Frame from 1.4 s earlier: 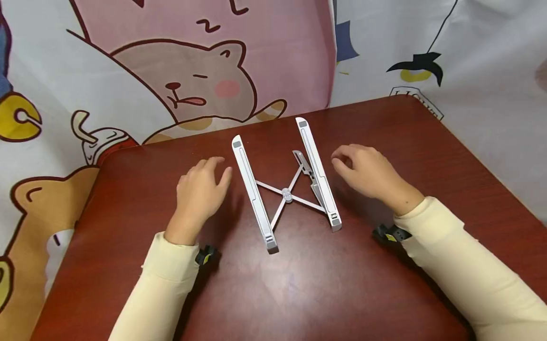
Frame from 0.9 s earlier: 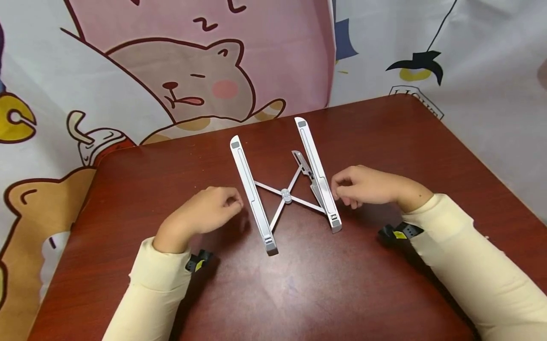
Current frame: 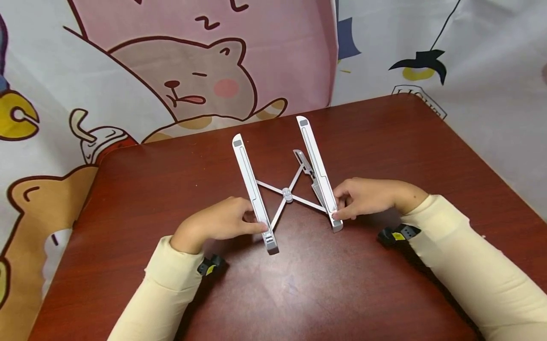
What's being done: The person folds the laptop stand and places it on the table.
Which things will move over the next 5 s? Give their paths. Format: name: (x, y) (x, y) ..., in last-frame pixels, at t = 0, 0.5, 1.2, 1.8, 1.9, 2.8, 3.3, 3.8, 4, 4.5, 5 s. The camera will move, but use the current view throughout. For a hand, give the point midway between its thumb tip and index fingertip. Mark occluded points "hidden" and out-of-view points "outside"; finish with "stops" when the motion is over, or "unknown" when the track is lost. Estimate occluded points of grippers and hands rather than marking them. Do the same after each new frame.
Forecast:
right hand: (344, 218) (343, 221) (340, 223) (338, 223) (338, 224) (335, 224) stops

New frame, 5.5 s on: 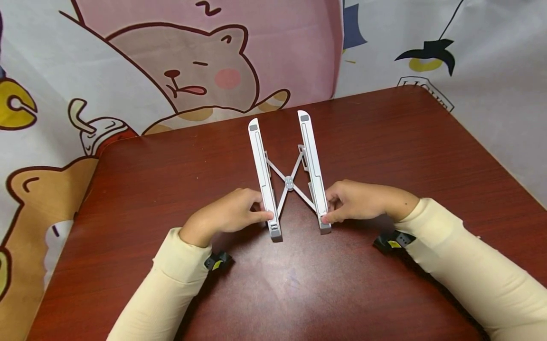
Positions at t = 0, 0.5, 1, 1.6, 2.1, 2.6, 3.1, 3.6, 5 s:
left hand: (274, 219) (274, 218) (275, 217) (276, 218) (279, 219) (280, 219) (281, 219) (283, 219) (288, 218)

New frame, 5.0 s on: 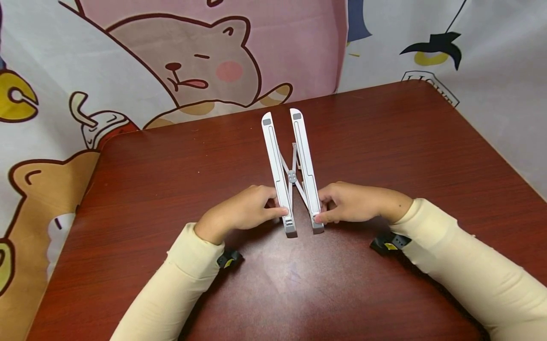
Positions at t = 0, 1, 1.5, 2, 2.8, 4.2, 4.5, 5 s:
left hand: (289, 214) (293, 214) (296, 213) (298, 213) (300, 214) (303, 219) (307, 218) (308, 218)
right hand: (324, 221) (323, 221) (322, 221) (319, 223) (316, 225) (323, 199) (317, 197) (320, 202)

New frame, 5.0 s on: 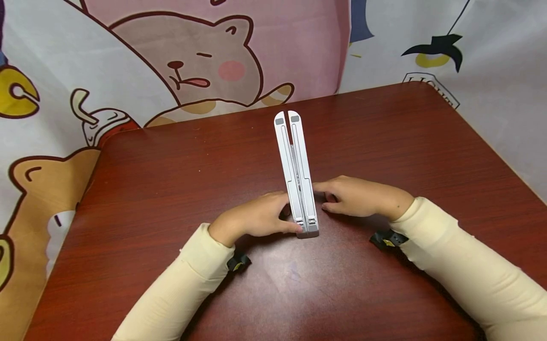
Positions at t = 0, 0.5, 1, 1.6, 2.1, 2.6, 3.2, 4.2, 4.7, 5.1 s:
left hand: (310, 217) (302, 225) (299, 226) (298, 225) (298, 225) (295, 224) (296, 213) (280, 208) (276, 204) (274, 198)
right hand: (322, 202) (318, 202) (319, 168) (298, 165) (302, 170) (308, 170) (317, 170) (326, 171) (330, 174) (330, 175)

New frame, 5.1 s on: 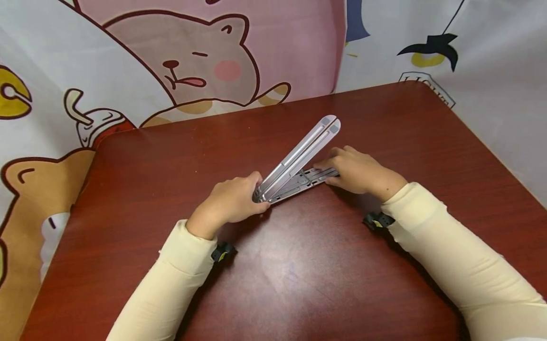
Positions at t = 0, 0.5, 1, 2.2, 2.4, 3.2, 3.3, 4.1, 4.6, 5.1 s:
left hand: (270, 198) (269, 187) (269, 182) (267, 175) (267, 173) (272, 163) (273, 161) (284, 158) stops
right hand: (327, 175) (329, 174) (331, 177) (331, 186) (333, 191) (323, 188) (327, 193) (325, 192) (317, 194) (317, 200)

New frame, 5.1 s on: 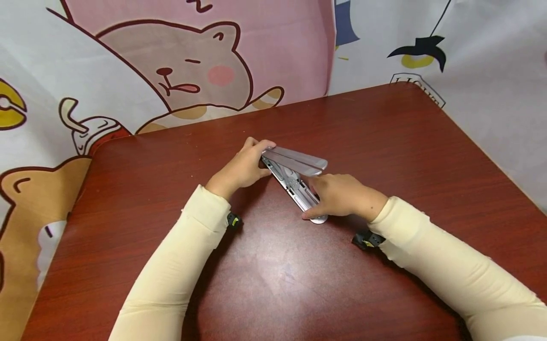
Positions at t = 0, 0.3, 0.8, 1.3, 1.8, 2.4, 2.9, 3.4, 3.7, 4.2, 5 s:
left hand: (279, 159) (282, 158) (285, 157) (286, 158) (287, 159) (286, 160) (286, 160) (281, 155) (268, 155) (273, 171) (285, 181)
right hand: (310, 202) (306, 197) (309, 203) (308, 205) (307, 210) (299, 205) (298, 208) (306, 215) (306, 189) (309, 167) (303, 173)

